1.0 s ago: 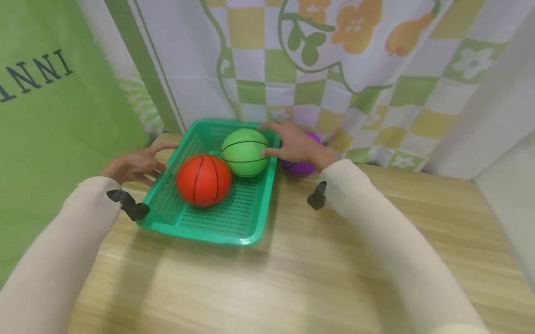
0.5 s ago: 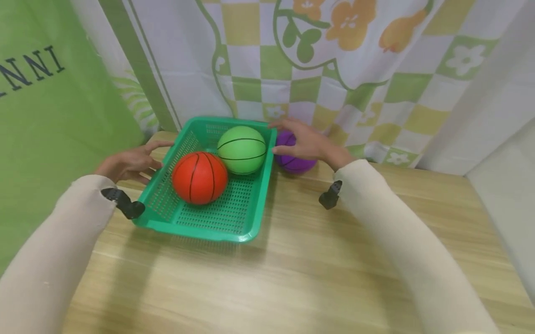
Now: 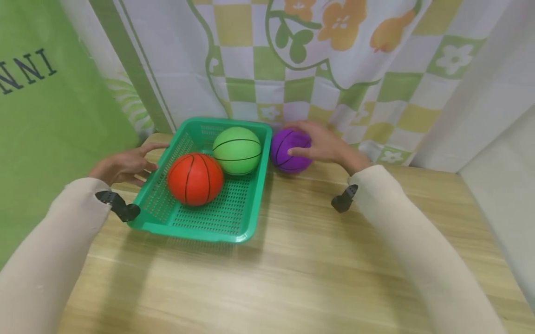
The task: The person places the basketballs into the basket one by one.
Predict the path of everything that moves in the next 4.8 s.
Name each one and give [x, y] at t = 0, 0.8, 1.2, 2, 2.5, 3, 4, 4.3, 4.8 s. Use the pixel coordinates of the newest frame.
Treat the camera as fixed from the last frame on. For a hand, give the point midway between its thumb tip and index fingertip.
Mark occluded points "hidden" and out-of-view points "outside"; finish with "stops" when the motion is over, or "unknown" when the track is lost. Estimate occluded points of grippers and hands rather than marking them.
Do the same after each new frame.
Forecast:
right hand: [290, 141] [317, 152] [325, 154] [324, 151] [315, 151] [307, 147] [299, 145] [301, 145] [307, 148]

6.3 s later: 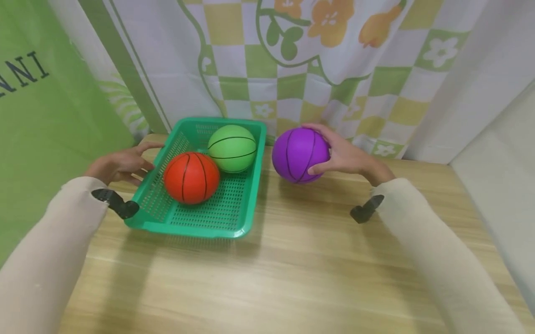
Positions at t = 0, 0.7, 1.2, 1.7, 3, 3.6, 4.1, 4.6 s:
purple basketball: [301, 155] [283, 157] [269, 158] [250, 162] [217, 191] [215, 196] stops
right hand: [309, 148] [290, 150] [277, 151] [258, 155] [225, 192] [216, 195] [220, 202] [224, 200]

